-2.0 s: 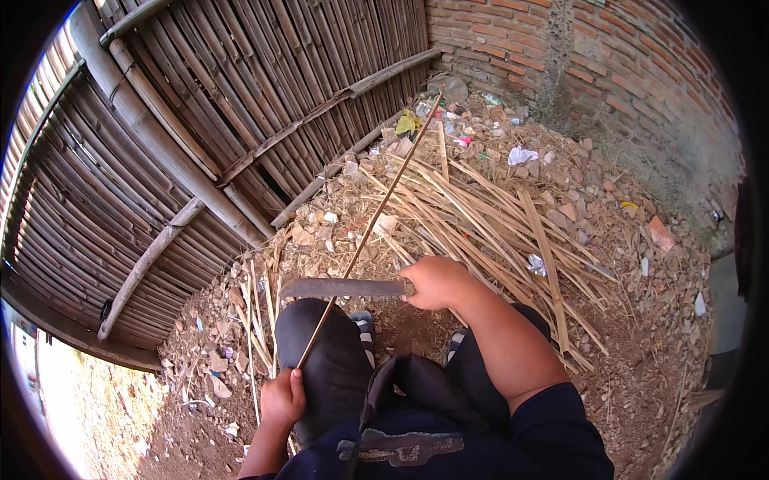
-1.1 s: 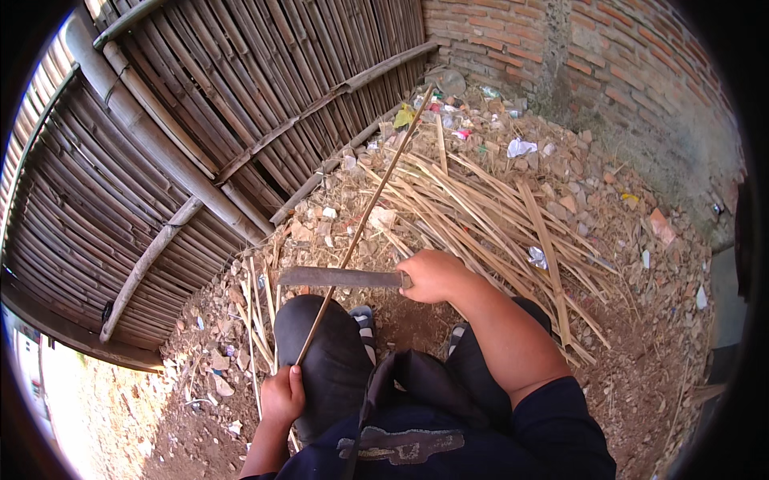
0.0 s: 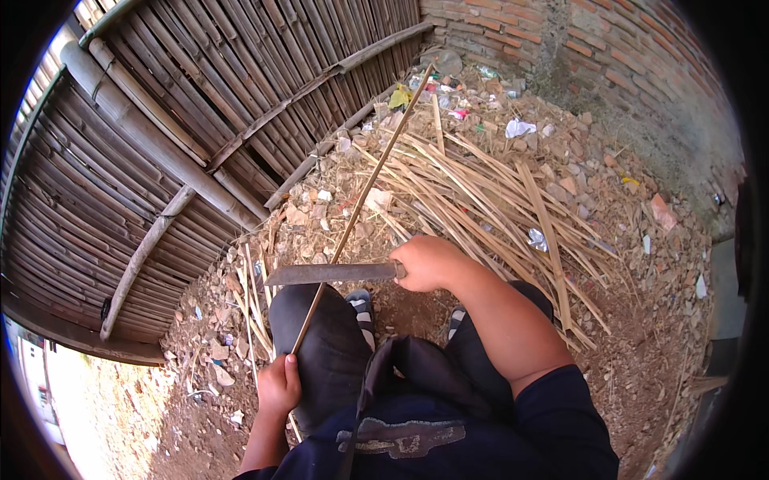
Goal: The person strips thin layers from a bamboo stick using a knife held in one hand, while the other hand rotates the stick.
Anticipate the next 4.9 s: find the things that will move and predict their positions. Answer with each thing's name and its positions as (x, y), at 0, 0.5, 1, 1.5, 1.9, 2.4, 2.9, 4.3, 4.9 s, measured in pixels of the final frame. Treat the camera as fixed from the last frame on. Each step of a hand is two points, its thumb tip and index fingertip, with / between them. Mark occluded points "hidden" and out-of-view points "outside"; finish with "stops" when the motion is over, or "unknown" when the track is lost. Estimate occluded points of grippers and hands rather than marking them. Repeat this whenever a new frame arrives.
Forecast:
long thin bamboo strip: (357, 209) (357, 208) (355, 208) (356, 210) (355, 211) (351, 208) (353, 210) (354, 213) (338, 213)
right hand: (406, 281)/(402, 273) (406, 282)/(402, 273) (400, 285)/(400, 275) (396, 286)/(397, 277) (397, 286)/(397, 275) (393, 288)/(391, 274) (392, 291)/(391, 277) stops

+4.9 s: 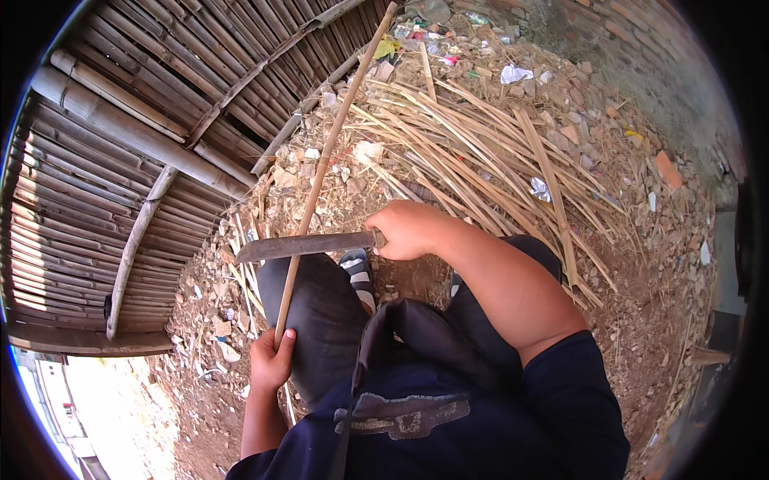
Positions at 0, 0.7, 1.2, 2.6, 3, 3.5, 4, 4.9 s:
long steel knife: (320, 244) (319, 245) (332, 192) (339, 205) (334, 241) (339, 222) (339, 232) (331, 270)
long thin bamboo strip: (322, 170) (326, 160) (326, 165) (336, 184) (339, 178) (346, 186) (348, 192) (361, 178)
left hand: (290, 329)/(287, 349) (282, 327)/(285, 346) (286, 328)/(285, 346) (288, 344)/(284, 360) (292, 342)/(284, 361) (293, 342)/(284, 360) (289, 347)/(283, 365) (289, 339)/(284, 359)
right hand: (381, 253)/(377, 236) (382, 252)/(381, 232) (386, 223)/(386, 210) (395, 230)/(400, 214) (396, 248)/(392, 231) (398, 236)/(399, 220) (402, 243)/(404, 229) (392, 260)/(393, 242)

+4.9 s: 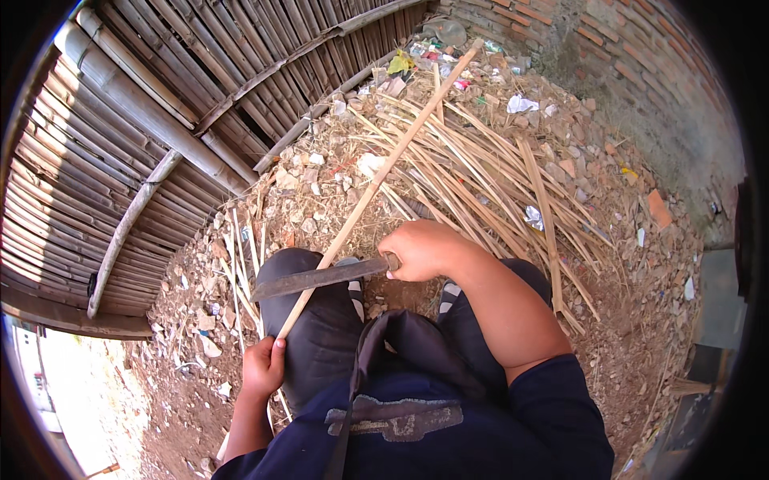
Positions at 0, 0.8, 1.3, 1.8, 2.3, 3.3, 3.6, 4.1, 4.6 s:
long steel knife: (334, 275) (363, 191) (358, 200) (335, 258) (343, 233) (361, 212) (364, 193) (362, 195) (352, 227)
long thin bamboo strip: (371, 188) (358, 196) (359, 190) (361, 181) (358, 174) (359, 185) (355, 186) (354, 187) (351, 174)
left hand: (282, 338)/(274, 358) (282, 336)/(276, 356) (282, 337)/(276, 356) (281, 338)/(274, 358) (282, 338)/(276, 357) (284, 338)/(262, 318) stops
right hand: (395, 271)/(396, 254) (412, 229)/(416, 215) (410, 226)/(414, 216) (399, 256)/(395, 249) (405, 238)/(404, 223) (415, 237)/(420, 224) (419, 232)/(419, 218) (413, 226)/(419, 216) (410, 243)/(410, 227)

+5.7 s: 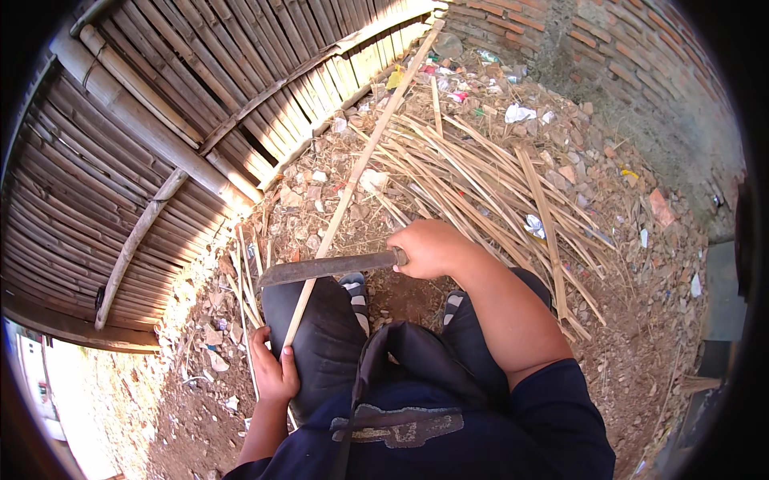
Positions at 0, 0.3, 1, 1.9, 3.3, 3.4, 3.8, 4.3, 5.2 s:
long steel knife: (342, 264) (365, 206) (352, 232) (357, 220) (353, 224) stops
right hand: (403, 271)/(401, 255) (416, 236)/(419, 223) (408, 251)/(411, 236) (411, 245)/(411, 229) (408, 248)/(408, 232) (408, 250)/(408, 232) (408, 249)/(407, 231) (406, 249)/(407, 233) (402, 253)/(406, 238)

